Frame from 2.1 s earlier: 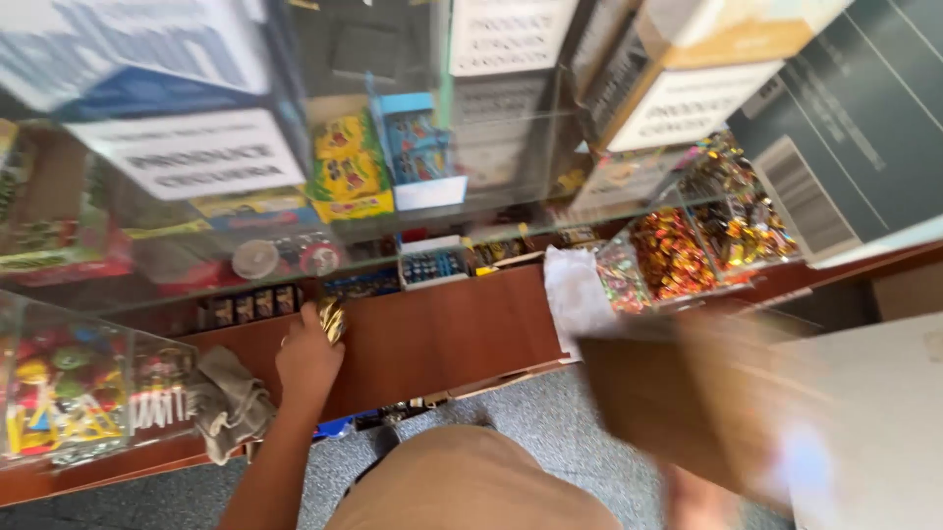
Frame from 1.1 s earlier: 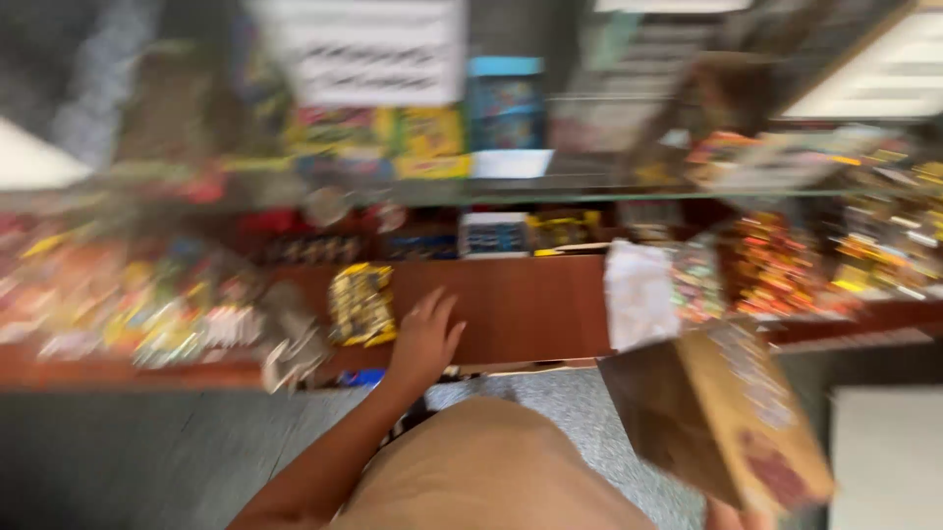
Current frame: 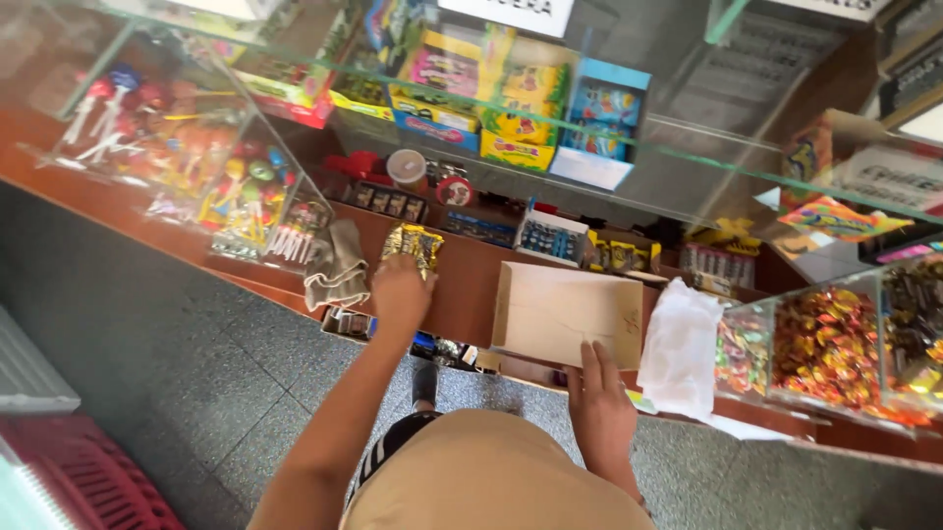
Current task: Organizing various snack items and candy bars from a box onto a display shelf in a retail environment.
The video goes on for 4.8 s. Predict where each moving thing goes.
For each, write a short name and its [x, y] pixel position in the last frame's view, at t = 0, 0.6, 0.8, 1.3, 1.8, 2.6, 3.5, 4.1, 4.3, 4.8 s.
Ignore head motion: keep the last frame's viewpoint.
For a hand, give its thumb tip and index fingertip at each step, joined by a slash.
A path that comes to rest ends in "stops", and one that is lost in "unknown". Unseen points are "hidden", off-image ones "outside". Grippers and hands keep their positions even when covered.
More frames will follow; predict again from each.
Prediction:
gold and yellow candy bar: [427, 253] [465, 312] [447, 326] [317, 331] [175, 324] [203, 318] [471, 325] [606, 321] [608, 321] [601, 316]
gray-brown cleaning cloth: [337, 268] [337, 268] [337, 268] [337, 268] [323, 256] [275, 285] [575, 388] [632, 395] [635, 395] [678, 422]
left hand: [431, 276]/[410, 270] [471, 343]/[456, 297] [446, 365]/[434, 305] [261, 314]/[302, 313] [145, 334]/[185, 314] [189, 311]/[238, 295] [483, 347]/[483, 309] [597, 326]/[587, 330] [583, 319]/[587, 324] [400, 267]/[372, 265]
right hand: [576, 365]/[584, 348] [510, 319]/[509, 299] [484, 308]/[484, 307] [395, 312]/[389, 317] [327, 270]/[329, 252] [289, 314]/[271, 285] [570, 374]/[600, 369] [635, 385]/[645, 367] [639, 387]/[653, 371] [719, 425]/[709, 396]

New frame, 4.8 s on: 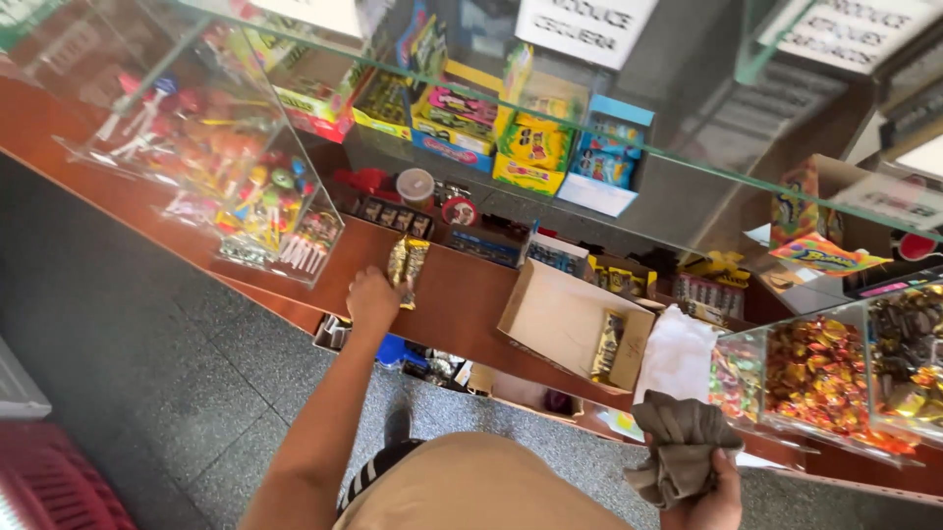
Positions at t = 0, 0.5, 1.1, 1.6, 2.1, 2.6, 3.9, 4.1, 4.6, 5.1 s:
gold and yellow candy bar: [396, 264] [424, 256] [415, 259] [486, 296] [495, 334] [588, 333] stops
gold and yellow candy bar: [414, 272] [414, 272] [414, 272] [414, 272] [414, 272] [414, 272] [415, 279] [525, 312] [475, 353] [550, 355]
gray-brown cleaning cloth: [681, 446] [580, 380] [534, 345] [456, 337] [586, 373] [667, 473] [597, 382] [496, 334] [525, 358] [643, 427]
left hand: [408, 282]/[380, 279] [425, 296]/[417, 260] [433, 307]/[407, 319] [437, 376]/[442, 361] [479, 346]/[471, 342] [563, 333]/[548, 330] [406, 302]/[403, 306] [454, 349]/[463, 331] [447, 362]/[436, 370] [545, 361]/[559, 342]
right hand: [721, 449]/[710, 420] [600, 392]/[606, 360] [529, 369]/[555, 332] [472, 362]/[442, 350] [601, 389]/[604, 348] [686, 484]/[703, 458] [606, 402]/[603, 403] [485, 366]/[484, 334] [526, 362]/[527, 324] [645, 435]/[663, 408]

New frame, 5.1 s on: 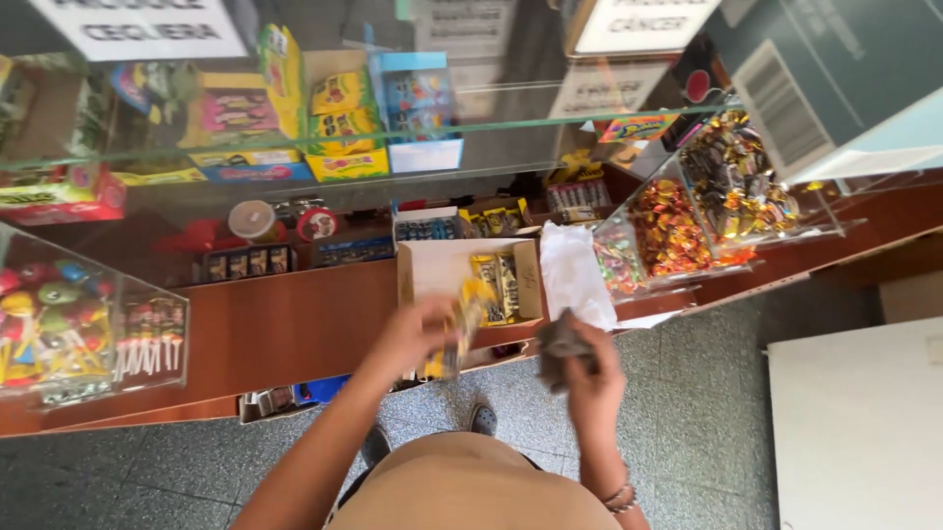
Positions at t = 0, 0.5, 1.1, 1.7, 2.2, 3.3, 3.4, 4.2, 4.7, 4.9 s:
Tivis cardboard display box: [470, 284] [470, 284] [458, 288] [533, 256] [530, 123] [546, 116] [546, 116] [525, 108] stops
gold and yellow candy bar: [507, 287] [507, 287] [499, 289] [577, 293] [572, 105] stops
gold and yellow candy bar: [486, 286] [486, 286] [478, 291] [553, 277] [541, 110] stops
gold and yellow candy bar: [460, 327] [469, 290] [449, 294] [518, 260] hidden [522, 120] [522, 120] [516, 107] stops
gray-brown cleaning cloth: [561, 350] [581, 371] [564, 355] [583, 384] [611, 397] [554, 291] [545, 228] [500, 287] [473, 323] [497, 352]
left hand: [457, 336]/[462, 311] [470, 293]/[455, 260] [384, 303]/[391, 320] [429, 218]/[423, 243] [469, 148]/[458, 148] [480, 157]/[465, 122] [476, 156]/[459, 125] [438, 154]/[447, 140] [504, 176]/[512, 157] [575, 172]/[598, 139]
right hand: [566, 356]/[568, 327] [589, 367]/[595, 338] [588, 341]/[581, 330] [614, 352]/[590, 360] [641, 369]/[618, 379] [553, 266]/[576, 223] [536, 213]/[564, 170] [522, 151]/[542, 135] [480, 285]/[478, 282] [510, 320]/[504, 316]

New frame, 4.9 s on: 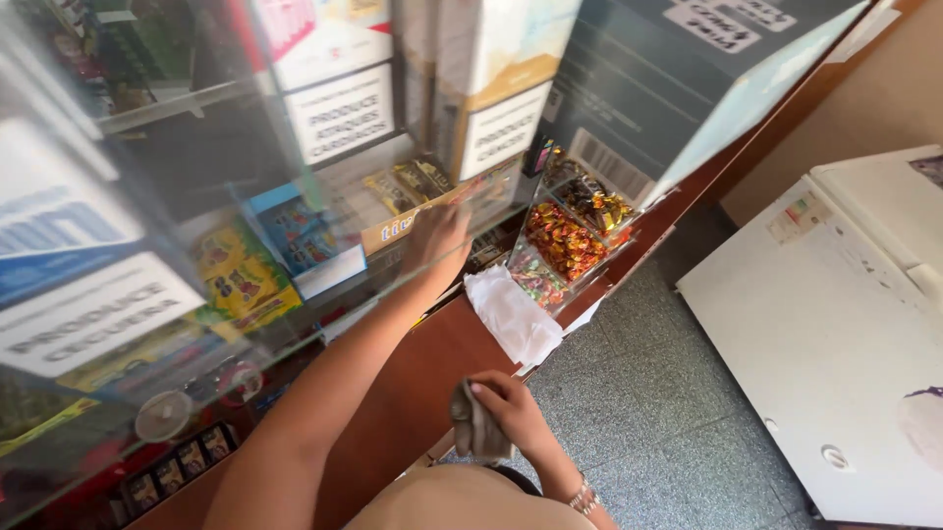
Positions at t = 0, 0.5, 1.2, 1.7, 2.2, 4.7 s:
gray-brown cleaning cloth: [477, 421] [573, 400] [566, 408] [477, 448] [448, 437] hidden
small brown Bubbaloo box: hidden hidden [509, 253] [405, 416] [394, 414] hidden
left hand: [465, 233]/[471, 200] [498, 154]/[501, 165] [468, 308]/[467, 318] [365, 453]/[376, 442] [397, 419]/[390, 393] outside
right hand: [474, 386]/[467, 385] [580, 374]/[568, 370] [563, 379]/[552, 378] [471, 452]/[450, 410] [445, 446]/[435, 408] unknown

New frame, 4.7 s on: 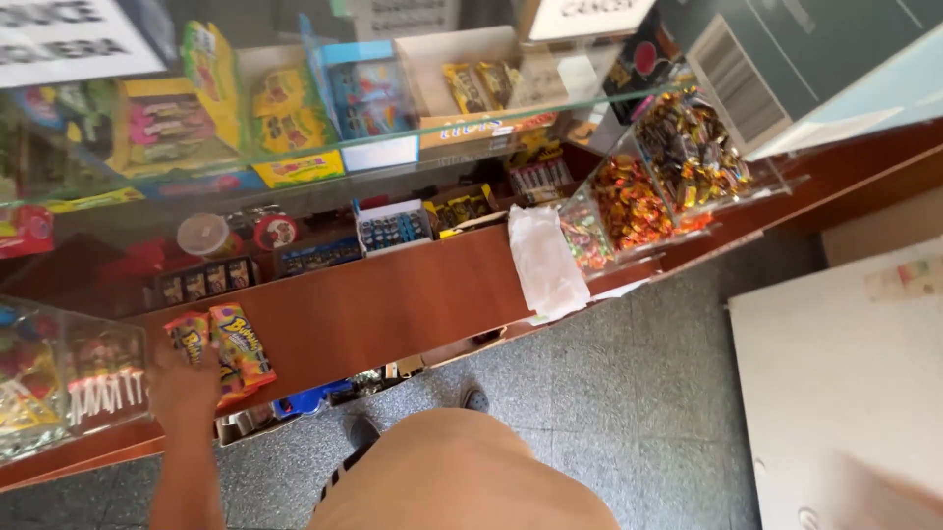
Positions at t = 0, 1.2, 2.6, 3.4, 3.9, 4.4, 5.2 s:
gray-brown cleaning cloth: hidden [412, 313] [352, 349] [356, 382] [408, 330] [318, 398] [380, 387]
orange Bubbaloo gum pack: hidden [289, 340] hidden [243, 418] [266, 410] stops
left hand: [212, 343]/[160, 338] [350, 374]/[329, 312] [307, 343]/[332, 334] [252, 372]/[285, 378] [246, 382]/[267, 369] [276, 383]/[299, 356] [270, 338]/[297, 324]

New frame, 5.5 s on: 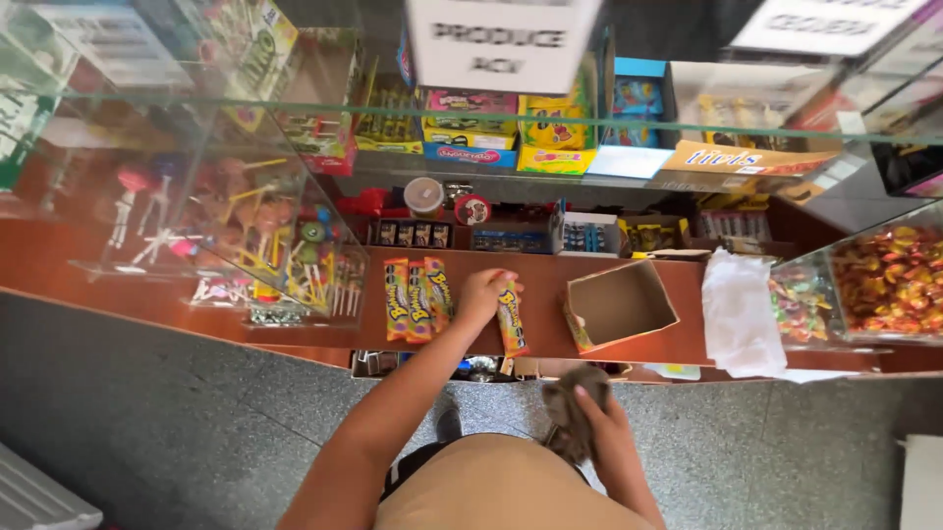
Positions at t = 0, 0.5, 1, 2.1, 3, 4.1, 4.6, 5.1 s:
gray-brown cleaning cloth: [575, 412] [576, 408] [460, 335] [549, 382] [619, 407] [531, 320] [557, 396] [613, 389]
orange Bubbaloo gum pack: [439, 294] [437, 294] hidden [487, 360] [497, 307] stops
orange Bubbaloo gum pack: [418, 302] [418, 302] [418, 302] [418, 302] [409, 294] [501, 363] [479, 303] [478, 305]
left hand: [510, 273]/[512, 272] [435, 250]/[429, 259] [426, 331]/[429, 316] [481, 352]/[464, 330] [418, 297]/[399, 305] [500, 382]/[501, 311] [482, 307]/[476, 284] [433, 319]/[399, 309]
right hand: [578, 391]/[572, 385] [601, 396]/[590, 377] [437, 366]/[418, 323] [526, 374]/[536, 354] [637, 388]/[626, 372] [531, 377]/[511, 321] [595, 417]/[544, 395] [627, 395]/[618, 368]

